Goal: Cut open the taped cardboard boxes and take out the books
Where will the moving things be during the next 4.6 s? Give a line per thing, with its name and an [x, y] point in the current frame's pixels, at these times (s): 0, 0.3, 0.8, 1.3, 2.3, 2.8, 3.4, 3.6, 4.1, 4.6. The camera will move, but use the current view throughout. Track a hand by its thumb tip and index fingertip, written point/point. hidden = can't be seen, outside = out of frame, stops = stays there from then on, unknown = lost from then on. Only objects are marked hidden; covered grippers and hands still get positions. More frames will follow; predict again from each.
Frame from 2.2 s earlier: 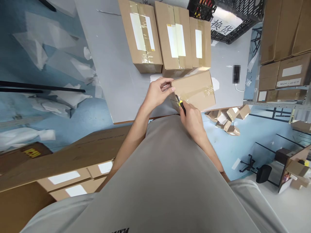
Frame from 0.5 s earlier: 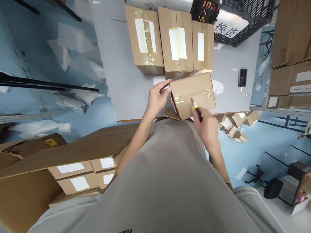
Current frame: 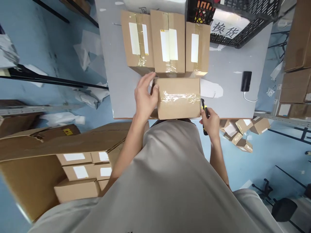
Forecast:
wide taped cardboard box: [178, 98] [177, 99] [175, 100] [176, 100] [178, 103] [178, 101] [181, 101] [181, 101] [186, 101] [176, 104]
yellow and black utility knife: [205, 111] [206, 106] [202, 107] [201, 107] [202, 108] [211, 115] [215, 101] [213, 98] hidden hidden
left hand: [163, 85]/[160, 74] [199, 104]/[199, 96] [198, 105]/[198, 97] [199, 106]/[200, 97] [198, 108]/[200, 101] [197, 106]/[198, 100] [136, 106]/[140, 103] [130, 105]/[141, 105] [155, 98]/[156, 103] [144, 100]/[142, 103]
right hand: [202, 109]/[201, 112] [205, 107]/[202, 104] [203, 110]/[201, 100] [203, 112]/[204, 103] [205, 114]/[204, 111] [209, 118]/[212, 110] [213, 103]/[217, 99] [209, 98]/[206, 97] [210, 99]/[208, 102] [210, 101]/[206, 104]

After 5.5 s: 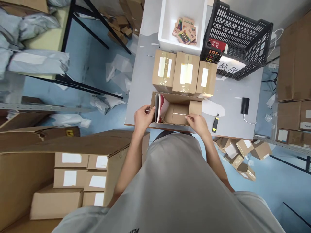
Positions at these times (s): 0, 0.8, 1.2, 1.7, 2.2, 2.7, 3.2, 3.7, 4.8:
wide taped cardboard box: [177, 110] [175, 113] [177, 119] [176, 117] [171, 118] [174, 126] stops
red and white book: [161, 108] [162, 104] [176, 114] [165, 114] hidden [180, 89] [199, 98] [167, 107] [145, 113]
left hand: [154, 108]/[153, 109] [167, 110]/[166, 111] [171, 116]/[174, 116] [165, 109]/[168, 110] [116, 80]/[112, 78] [170, 114]/[166, 105] [178, 125]/[188, 125] [162, 108]/[168, 109] [140, 108]/[153, 111]
right hand: [186, 117]/[185, 119] [183, 118]/[183, 117] [184, 115]/[184, 111] [189, 113]/[183, 110] [182, 112]/[183, 105] [199, 101]/[202, 91] [201, 103]/[195, 101] [186, 111]/[183, 106] [165, 118]/[169, 111]

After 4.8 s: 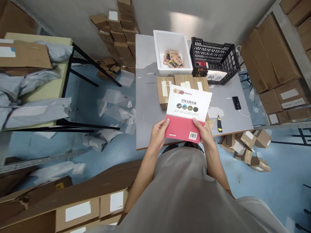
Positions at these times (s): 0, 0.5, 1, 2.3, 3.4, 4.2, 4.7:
red and white book: [187, 114] [188, 99] [215, 104] [215, 105] [216, 104] [212, 117] [210, 106]
left hand: [170, 118]/[174, 121] [189, 110]/[187, 109] [215, 114]/[213, 117] [210, 117]/[203, 106] [215, 117]/[214, 110] [201, 113]/[195, 113] [199, 113]/[194, 114]
right hand: [193, 119]/[188, 116] [206, 107]/[202, 102] [223, 106]/[213, 107] [225, 110]/[215, 110] [222, 109]/[212, 108] [223, 112]/[219, 111] [224, 110]/[222, 101]

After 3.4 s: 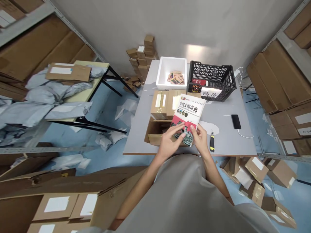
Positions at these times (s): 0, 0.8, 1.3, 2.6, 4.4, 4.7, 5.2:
red and white book: [187, 119] [183, 132] [184, 121] [196, 121] [183, 115] [200, 115] [201, 93]
left hand: [184, 134]/[186, 126] [169, 127]/[167, 126] [166, 126]/[166, 127] [199, 143]/[208, 137] unknown
right hand: [190, 125]/[186, 124] [194, 129]/[194, 127] [200, 127]/[202, 117] [189, 125]/[184, 123] [182, 134]/[182, 128] [209, 114]/[207, 117] [208, 102]/[207, 97]

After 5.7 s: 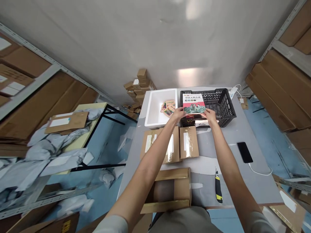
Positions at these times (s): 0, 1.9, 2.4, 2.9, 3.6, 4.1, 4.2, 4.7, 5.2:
wide taped cardboard box: [168, 190] [223, 210] outside outside stops
left hand: [189, 113]/[187, 108] outside outside unknown
right hand: [201, 109]/[201, 109] outside outside outside outside [193, 217]/[193, 207] [182, 211]/[184, 202] [169, 203]/[174, 194] [171, 197]/[174, 190]

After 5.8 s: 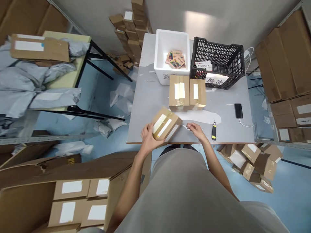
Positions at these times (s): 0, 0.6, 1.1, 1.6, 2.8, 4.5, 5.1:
taped cardboard box with split white label: [166, 126] [187, 130] [183, 129] [184, 128] [183, 130] [181, 128] [180, 124]
left hand: [164, 139]/[154, 122] [175, 139]/[181, 121] [175, 140]/[172, 133] [172, 134]/[171, 131] [168, 130]/[167, 129] [165, 132]/[166, 131] [167, 137]/[167, 134]
right hand: [187, 125]/[186, 124] [195, 140]/[196, 133] [195, 137]/[195, 134] [197, 132]/[196, 129] [198, 129]/[197, 128] [196, 131]/[194, 131] [193, 134]/[193, 133]

